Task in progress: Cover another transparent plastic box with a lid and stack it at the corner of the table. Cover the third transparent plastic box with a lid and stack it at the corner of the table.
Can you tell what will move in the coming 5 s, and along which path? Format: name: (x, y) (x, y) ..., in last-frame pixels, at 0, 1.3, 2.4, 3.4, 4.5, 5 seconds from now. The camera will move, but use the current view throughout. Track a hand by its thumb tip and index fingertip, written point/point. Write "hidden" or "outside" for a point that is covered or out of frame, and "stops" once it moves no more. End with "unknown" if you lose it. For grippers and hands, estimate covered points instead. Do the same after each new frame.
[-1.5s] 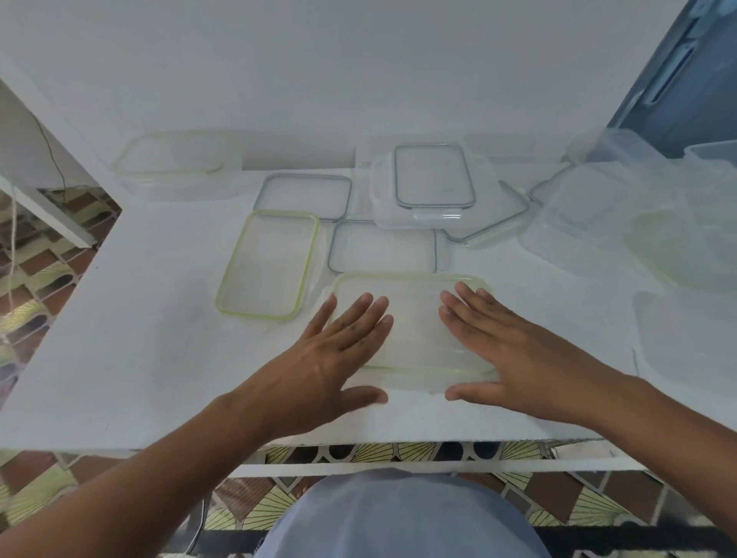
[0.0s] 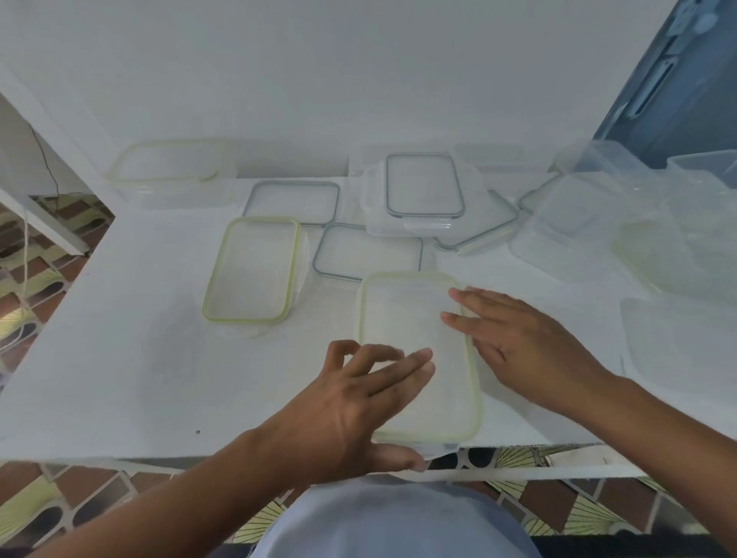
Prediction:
clear box closed with green-rimmed lid: (417, 359) (410, 361) (388, 332) (215, 214) (142, 131) (155, 133)
left hand: (425, 452)/(424, 360) (389, 447)/(406, 340) (310, 300)/(302, 340) (129, 188)/(140, 228) (91, 110)/(99, 136) unknown
right hand: (479, 339)/(444, 313) (430, 451)/(445, 344) (449, 297)/(469, 333) (294, 168)/(300, 216) (208, 103)/(218, 144) (225, 154)/(228, 182)

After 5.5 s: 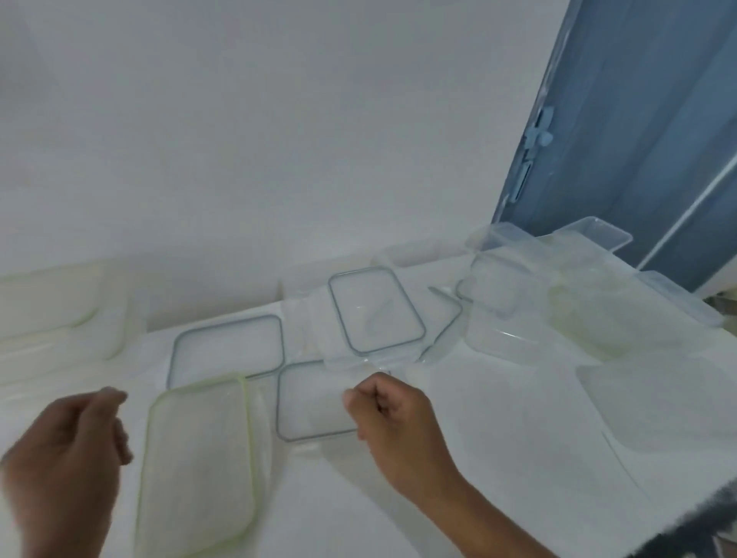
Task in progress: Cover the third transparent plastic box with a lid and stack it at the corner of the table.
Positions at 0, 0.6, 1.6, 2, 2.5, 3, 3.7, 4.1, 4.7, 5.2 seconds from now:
large clear plastic box: (374, 322) (378, 324) (401, 397) (393, 349) (411, 484) (412, 509) stops
green-rimmed clear lid: (199, 466) (199, 466) (199, 466) (199, 466) (199, 466) (199, 466) (199, 466) (199, 466) (205, 466) (132, 427)
left hand: (107, 395)/(126, 405) (349, 367)/(323, 339) (323, 331)/(302, 405) (322, 369)/(288, 424) outside outside outside outside outside outside
right hand: (345, 393)/(362, 421) (427, 335)/(435, 310) (459, 301)/(480, 356) (484, 320)/(494, 357) (521, 496)/(515, 503) (508, 510)/(525, 538) (305, 365)/(305, 365) (206, 373)/(208, 350) (222, 371)/(222, 371) (278, 304)/(278, 293)

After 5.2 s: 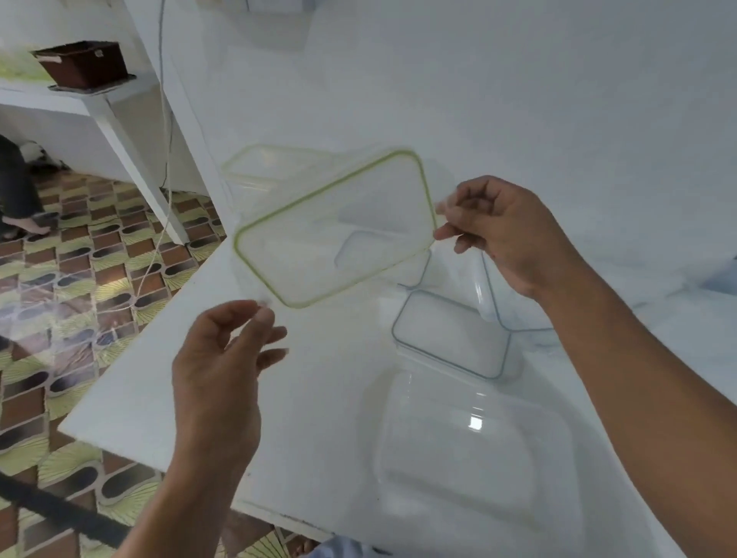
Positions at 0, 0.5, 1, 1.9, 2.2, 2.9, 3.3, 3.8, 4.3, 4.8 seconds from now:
large clear plastic box: (474, 458) (474, 458) (474, 458) (474, 458) (472, 429) (476, 433) (470, 432) (475, 430) (466, 460) (436, 447)
green-rimmed clear lid: (336, 228) (536, 367) (506, 447) (489, 442) (494, 424) (491, 424) (484, 421) (489, 424) (480, 458) (449, 445)
left hand: (264, 314)/(259, 303) (367, 325)/(370, 324) (407, 384)/(407, 381) (405, 378)/(411, 366) (413, 358)/(422, 349) (461, 512)/(471, 380) (447, 481)/(467, 383) (451, 488)/(471, 383) (399, 463)/(472, 409) (395, 380)/(426, 344)
right hand: (449, 211)/(453, 201) (695, 369)/(670, 381) (592, 453)/(594, 420) (562, 432)/(560, 404) (565, 415)/(558, 387) (488, 510)/(509, 381) (487, 492)/(505, 390) (486, 497)/(505, 385) outside/(504, 463) outside/(457, 483)

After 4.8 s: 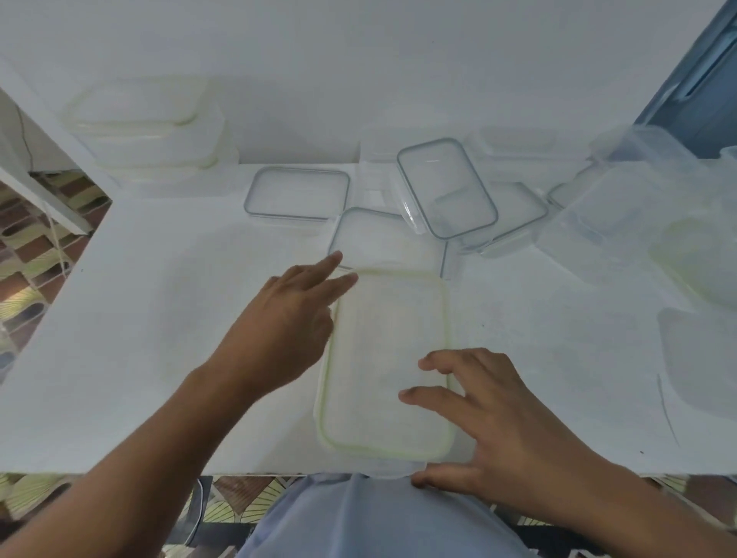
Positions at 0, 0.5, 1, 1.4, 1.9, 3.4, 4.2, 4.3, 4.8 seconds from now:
large clear plastic box: (386, 368) (386, 367) (387, 369) (386, 374) (367, 367) (361, 332) (357, 354) (355, 359) (351, 359)
green-rimmed clear lid: (386, 364) (389, 363) (390, 363) (390, 365) (371, 358) (368, 325) (365, 345) (362, 350) (358, 349)
left hand: (329, 316)/(353, 271) (385, 482)/(373, 331) (392, 460)/(370, 338) (388, 468)/(372, 334) (278, 398)/(340, 332) (330, 377)/(322, 318) (302, 370)/(325, 316) (295, 359)/(323, 312) (301, 307)/(343, 268)
right hand: (412, 483)/(402, 395) (394, 469)/(404, 342) (392, 461)/(406, 347) (391, 455)/(404, 346) (388, 470)/(381, 390) (387, 377)/(389, 326) (376, 430)/(379, 370) (371, 447)/(373, 383) (348, 467)/(341, 383)

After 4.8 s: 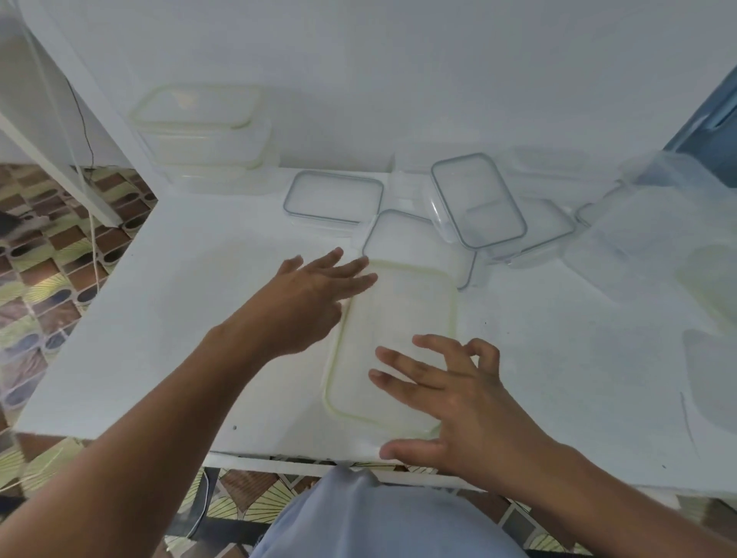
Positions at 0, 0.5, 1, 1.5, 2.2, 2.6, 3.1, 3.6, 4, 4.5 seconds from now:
large clear plastic box: (391, 349) (400, 357) (401, 357) (402, 357) (394, 346) (394, 347) (405, 294) (413, 270) (328, 213) (203, 88)
green-rimmed clear lid: (391, 344) (400, 352) (401, 353) (402, 353) (394, 342) (394, 342) (405, 282) (412, 259) (325, 202) (195, 65)
left hand: (338, 302)/(380, 267) (389, 452)/(376, 337) (382, 441)/(370, 343) (383, 443)/(373, 339) (304, 304)/(346, 289) (320, 323)/(313, 344) (288, 225)/(289, 281) (273, 197)/(278, 257) (155, 127)/(191, 188) (70, 22)/(81, 60)
right hand: (381, 451)/(374, 374) (414, 446)/(405, 341) (413, 442)/(409, 346) (413, 442)/(408, 346) (386, 431)/(377, 369) (463, 300)/(472, 328) (499, 209)/(473, 245) (574, 144)/(482, 213) (388, 103)/(363, 143) (227, 7)/(236, 47)

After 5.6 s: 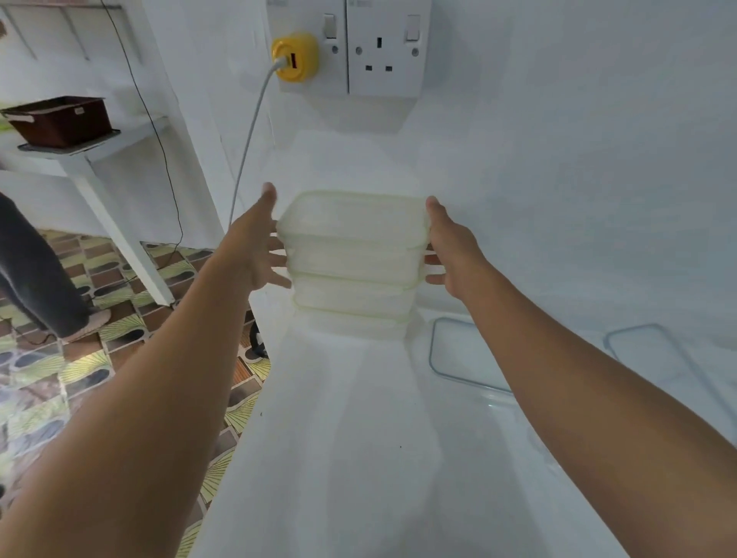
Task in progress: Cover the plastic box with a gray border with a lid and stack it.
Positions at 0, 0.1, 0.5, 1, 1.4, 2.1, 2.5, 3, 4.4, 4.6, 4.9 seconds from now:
left hand: (277, 184)/(298, 228) (257, 187)/(276, 230) (320, 314)/(325, 338) (527, 383)/(510, 408) (731, 352)/(728, 375) (706, 322)/(715, 333) outside/(727, 308) (677, 385)/(667, 428) (604, 360)/(598, 370) (637, 339)/(604, 319) (638, 349)/(597, 329)
right hand: (429, 198)/(417, 230) (451, 200)/(442, 236) (502, 362)/(502, 381) (714, 414)/(719, 440) outside outside outside outside outside outside outside/(725, 436)

